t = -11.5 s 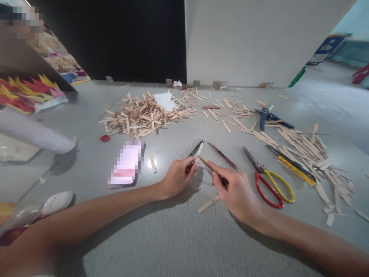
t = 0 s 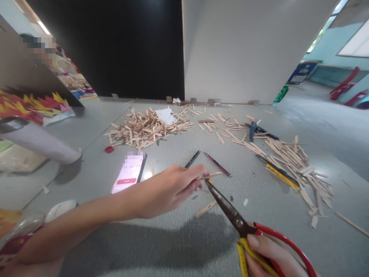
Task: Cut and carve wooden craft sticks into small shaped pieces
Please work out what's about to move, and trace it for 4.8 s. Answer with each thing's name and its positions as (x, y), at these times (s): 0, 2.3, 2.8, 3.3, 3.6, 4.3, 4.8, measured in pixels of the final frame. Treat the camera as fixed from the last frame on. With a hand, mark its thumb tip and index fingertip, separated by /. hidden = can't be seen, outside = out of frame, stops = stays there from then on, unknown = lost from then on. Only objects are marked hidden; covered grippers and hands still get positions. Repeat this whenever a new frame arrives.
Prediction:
scissors with red and yellow handles: (248, 231) (241, 230) (239, 232) (235, 222) (235, 225) (239, 226) (238, 229)
left hand: (198, 184)/(207, 185) (196, 185)/(203, 193) (197, 189)/(207, 194) (200, 193)/(208, 198) (200, 182)/(204, 190) (194, 182)/(209, 189) (190, 184)/(207, 190)
right hand: (243, 229)/outside (239, 229)/(248, 264) (229, 235)/(252, 270) (228, 219)/(236, 234) (232, 232)/(239, 255) (236, 221)/(249, 267) (234, 229)/(244, 262)

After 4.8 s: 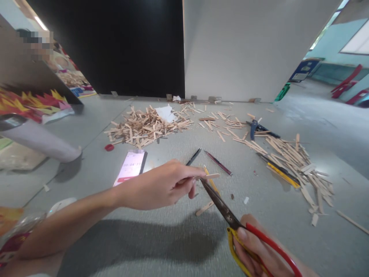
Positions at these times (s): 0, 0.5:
scissors with red and yellow handles: (239, 227) (240, 219)
left hand: (191, 182)/(209, 188) (197, 185)/(212, 168)

